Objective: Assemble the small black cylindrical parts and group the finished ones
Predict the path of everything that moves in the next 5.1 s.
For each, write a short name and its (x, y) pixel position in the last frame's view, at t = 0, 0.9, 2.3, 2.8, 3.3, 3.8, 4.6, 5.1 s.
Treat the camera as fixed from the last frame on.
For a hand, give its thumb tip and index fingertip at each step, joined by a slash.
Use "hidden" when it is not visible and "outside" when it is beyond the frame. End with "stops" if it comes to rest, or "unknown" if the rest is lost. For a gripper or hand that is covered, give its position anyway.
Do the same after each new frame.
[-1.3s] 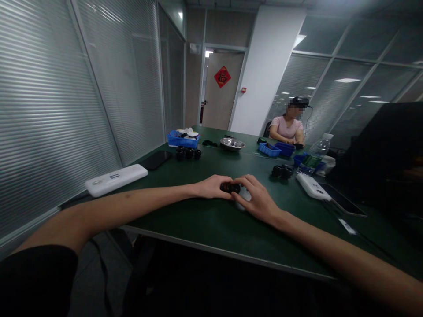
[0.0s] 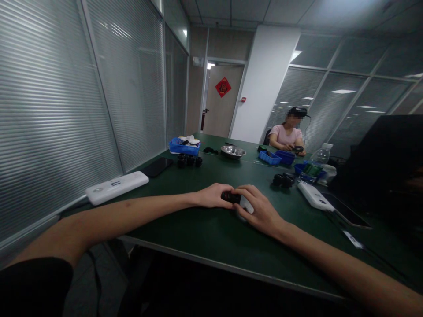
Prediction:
left hand: (236, 209)/(235, 201) (236, 210)/(237, 202) (232, 200)/(229, 186) unknown
right hand: (237, 206)/(231, 194) (241, 208)/(231, 199) (238, 201)/(239, 188) (239, 201)/(238, 189) (239, 201)/(238, 190) (239, 201)/(238, 190) (239, 201)/(238, 190) (240, 197)/(237, 189)

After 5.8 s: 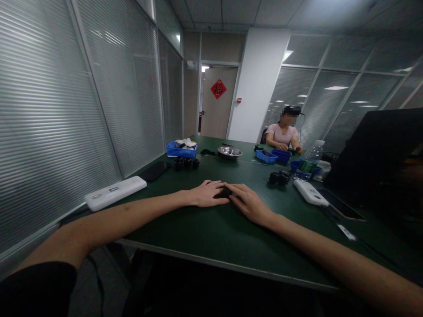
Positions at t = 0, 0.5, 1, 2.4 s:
left hand: (230, 202)/(229, 193) (229, 202)/(232, 192) (229, 199)/(227, 184) (195, 169)/(196, 159)
right hand: (233, 196)/(223, 183) (233, 202)/(221, 188) (246, 192)/(238, 181) (260, 185)/(255, 177)

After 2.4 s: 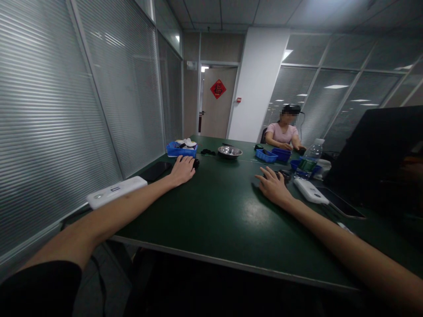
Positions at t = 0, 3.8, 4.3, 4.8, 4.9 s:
small black cylindrical part: (196, 164) (203, 170) (203, 170) (217, 186) (221, 191)
small black cylindrical part: hidden hidden (204, 169) (221, 184) (226, 189)
left hand: (196, 168)/(196, 159) (203, 172)/(204, 167) (203, 172)/(204, 167) (223, 189)/(222, 185) (229, 196)/(227, 190)

